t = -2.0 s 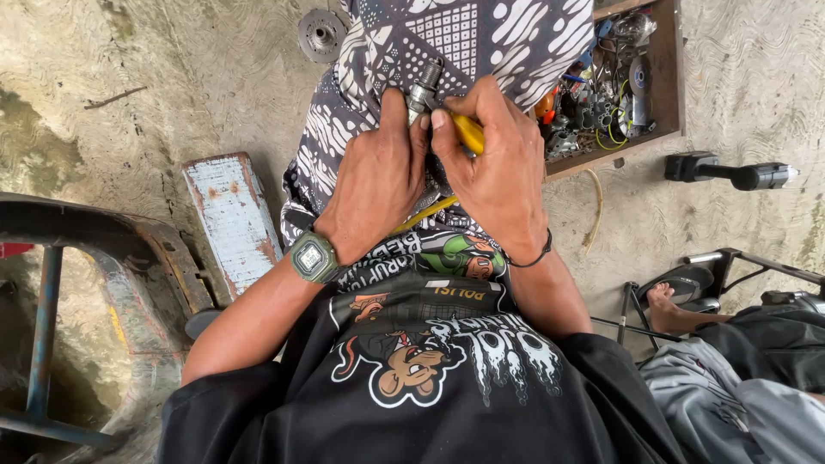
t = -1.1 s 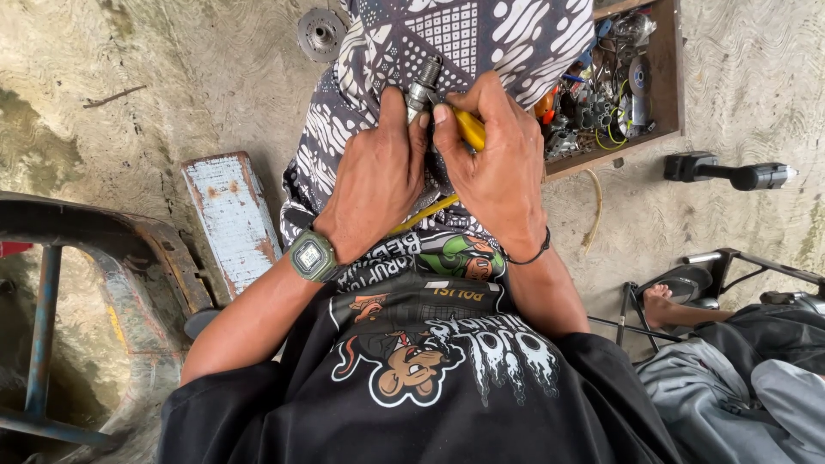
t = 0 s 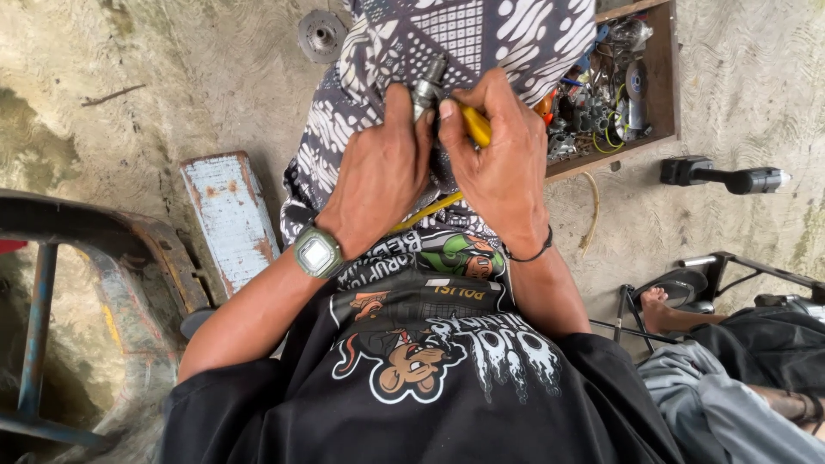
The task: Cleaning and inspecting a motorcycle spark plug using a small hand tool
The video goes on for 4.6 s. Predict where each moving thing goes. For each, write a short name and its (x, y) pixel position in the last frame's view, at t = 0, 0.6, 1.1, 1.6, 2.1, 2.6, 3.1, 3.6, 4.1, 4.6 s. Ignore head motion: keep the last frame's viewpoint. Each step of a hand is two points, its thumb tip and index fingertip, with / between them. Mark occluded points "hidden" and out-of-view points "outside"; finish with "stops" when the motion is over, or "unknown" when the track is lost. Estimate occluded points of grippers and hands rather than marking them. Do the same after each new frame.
spark plug: (427, 90) (440, 73) (441, 70) (437, 82) (433, 86) (433, 85) (466, 56) (516, 67) (514, 70) (531, 69)
yellow utility knife: (474, 124) (481, 120) (481, 121) (485, 118) (477, 126) (481, 122) (542, 107) (569, 106) (556, 111) (572, 112)
left hand: (425, 118)/(418, 126) (436, 106)/(420, 105) (443, 106)/(423, 103) (436, 111)/(426, 119) (434, 112)/(419, 114) (435, 113)/(419, 114) (462, 79)/(446, 89) (511, 79)/(479, 96) (508, 81)/(496, 105) (526, 82)/(504, 102)
right hand: (448, 101)/(470, 114) (454, 87)/(476, 104) (452, 87)/(472, 101) (456, 89)/(477, 103) (451, 102)/(473, 112) (456, 96)/(475, 107) (532, 76)/(516, 74) (549, 80)/(546, 86) (537, 82)/(540, 93) (553, 80)/(552, 93)

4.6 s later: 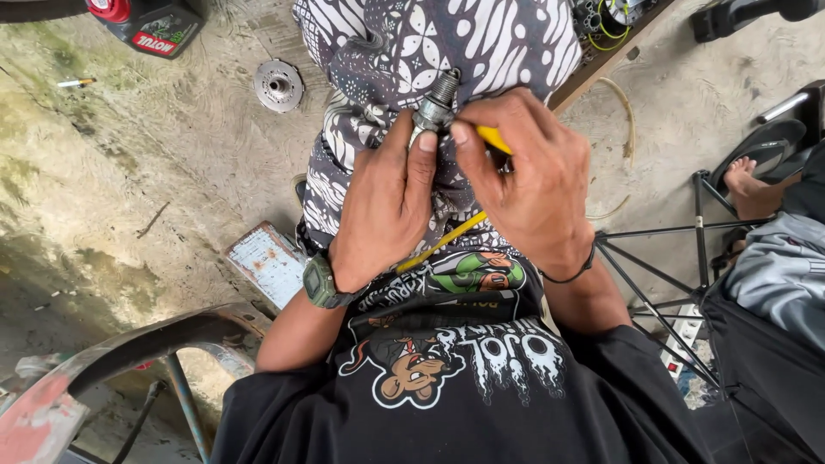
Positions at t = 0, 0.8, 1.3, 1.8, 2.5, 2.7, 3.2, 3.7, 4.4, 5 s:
spark plug: (434, 111) (420, 113) (419, 112) (419, 114) (420, 117) (416, 119) (432, 118) (430, 107) (435, 104) (411, 110)
yellow utility knife: (492, 138) (485, 135) (480, 140) (482, 139) (478, 144) (483, 153) (481, 146) (479, 143) (502, 138) (483, 149)
left hand: (429, 139)/(431, 142) (415, 138)/(413, 149) (413, 139)/(411, 148) (416, 140)/(411, 149) (420, 143)/(410, 148) (411, 143)/(410, 152) (427, 146)/(408, 140) (428, 134)/(398, 101) (427, 120)/(415, 97) (400, 126)/(403, 98)
right hand: (457, 120)/(467, 125) (445, 117)/(454, 116) (439, 121)/(448, 120) (445, 117)/(454, 121) (441, 122)/(448, 127) (444, 136)/(452, 138) (441, 136)/(457, 134) (435, 131)/(458, 133) (452, 122)/(471, 124) (433, 131)/(448, 128)

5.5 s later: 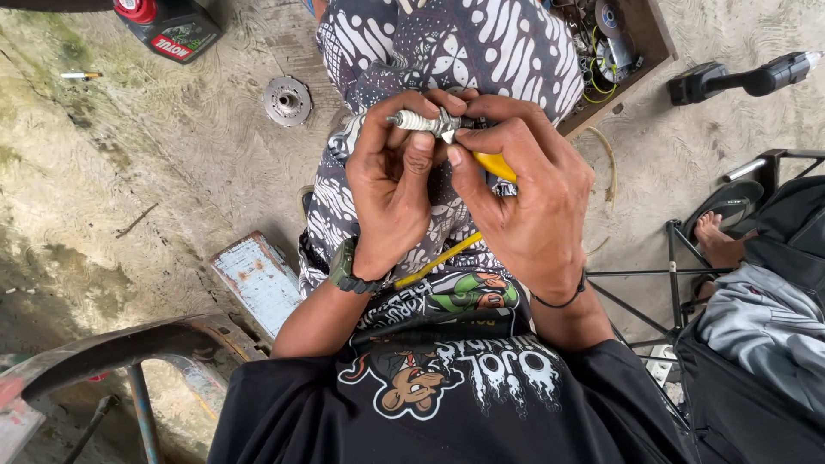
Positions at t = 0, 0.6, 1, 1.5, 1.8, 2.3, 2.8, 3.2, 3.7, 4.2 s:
left hand: (424, 134)/(435, 114) (443, 148)/(439, 124) (441, 141)/(440, 120) (441, 144)/(440, 118) (440, 143)/(440, 120) (438, 136)/(435, 117) (446, 140)/(441, 104) (442, 142)/(435, 162) (437, 140)/(450, 132) (427, 137)/(419, 168)
right hand: (451, 141)/(463, 145) (459, 138)/(471, 142) (459, 145)/(469, 152) (457, 142)/(472, 154) (459, 142)/(470, 152) (469, 143)/(476, 141) (461, 147)/(471, 147) (453, 146)/(462, 148) (453, 145)/(462, 150) (441, 143)/(450, 148)

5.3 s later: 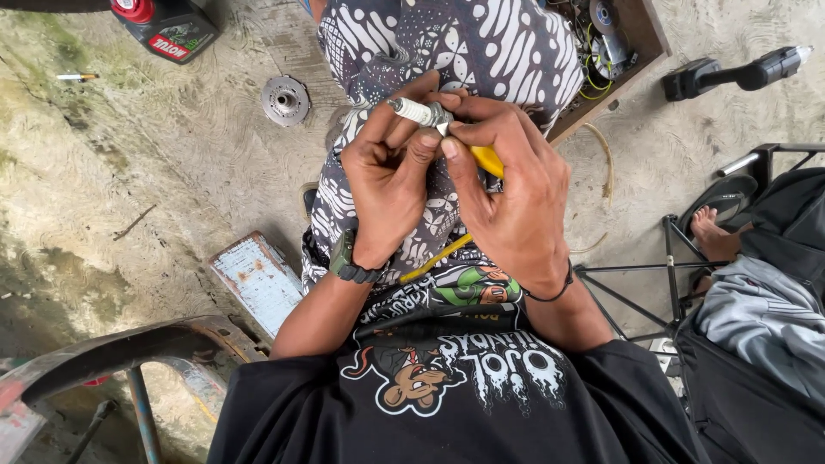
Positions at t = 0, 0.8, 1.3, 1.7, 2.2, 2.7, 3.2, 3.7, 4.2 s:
spark plug: (429, 113) (411, 92) (413, 77) (410, 50) (422, 47) (427, 30) (423, 99) (415, 134) (413, 133)
yellow utility knife: (486, 159) (548, 100) (545, 104) (532, 77) (497, 60) (497, 10) (507, 86) (472, 165) (466, 163)
left hand: (433, 135)/(428, 89) (399, 100)/(429, 61) (407, 91)/(434, 40) (416, 69)/(421, 34) (439, 64)/(416, 47) (415, 42)/(420, 47) (421, 114)/(429, 132) (414, 150)/(420, 166) (412, 149)/(415, 163)
right hand: (448, 137)/(458, 141) (534, 97)/(531, 50) (555, 99)/(536, 66) (517, 76)/(497, 44) (457, 46)/(454, 20) (450, 2)/outside (487, 86)/(494, 36) (452, 165)/(458, 146) (447, 162)/(451, 144)

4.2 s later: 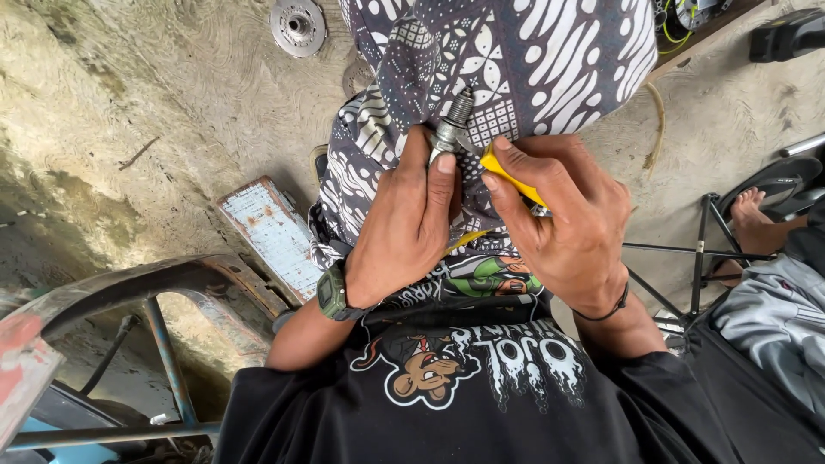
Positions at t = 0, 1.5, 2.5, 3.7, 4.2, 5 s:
spark plug: (450, 130) (451, 133) (448, 139) (456, 144) (457, 140) (471, 158)
yellow utility knife: (511, 177) (506, 181) (511, 177) (520, 192) (540, 153) (554, 167)
left hand: (447, 156)/(447, 163) (450, 158)/(446, 163) (452, 167)/(443, 169) (463, 173)/(440, 174) (459, 167)/(441, 165) (479, 183)/(454, 176)
right hand: (487, 172)/(495, 150) (485, 173)/(491, 153) (488, 168)/(498, 156) (497, 184)/(507, 168) (525, 149)/(523, 129) (551, 170)/(543, 150)

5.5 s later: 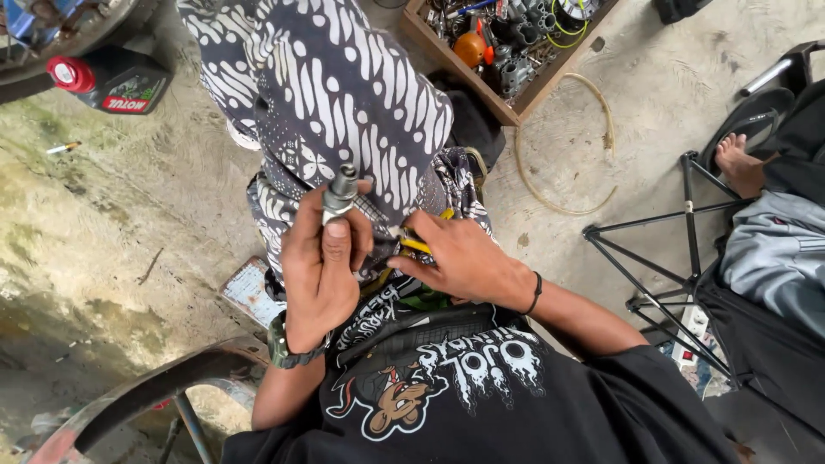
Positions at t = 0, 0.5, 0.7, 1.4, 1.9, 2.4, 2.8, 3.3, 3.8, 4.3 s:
spark plug: (339, 196) (299, 213) (289, 219) (267, 194) (254, 201) (255, 207) (252, 237) (296, 287) (288, 243) (282, 228)
yellow utility knife: (415, 245) (450, 234) (438, 213) (387, 245) (385, 250) (379, 265) (381, 279) (486, 181) (453, 171) (415, 185)
left hand: (331, 221)/(359, 192) (303, 229)/(317, 203) (282, 231)/(323, 215) (244, 195)/(293, 192) (232, 203)/(277, 200) (245, 219)/(277, 201) (243, 247)/(279, 239) (287, 304)/(332, 286) (283, 259)/(319, 221) (279, 244)/(309, 215)
right hand: (394, 257)/(408, 235) (433, 245)/(435, 229) (418, 222)/(418, 203) (388, 259)/(381, 241) (392, 258)/(388, 243) (390, 272)/(389, 262) (393, 286)/(394, 275) (469, 218)/(454, 171) (448, 190)/(430, 159) (404, 197)/(389, 165)

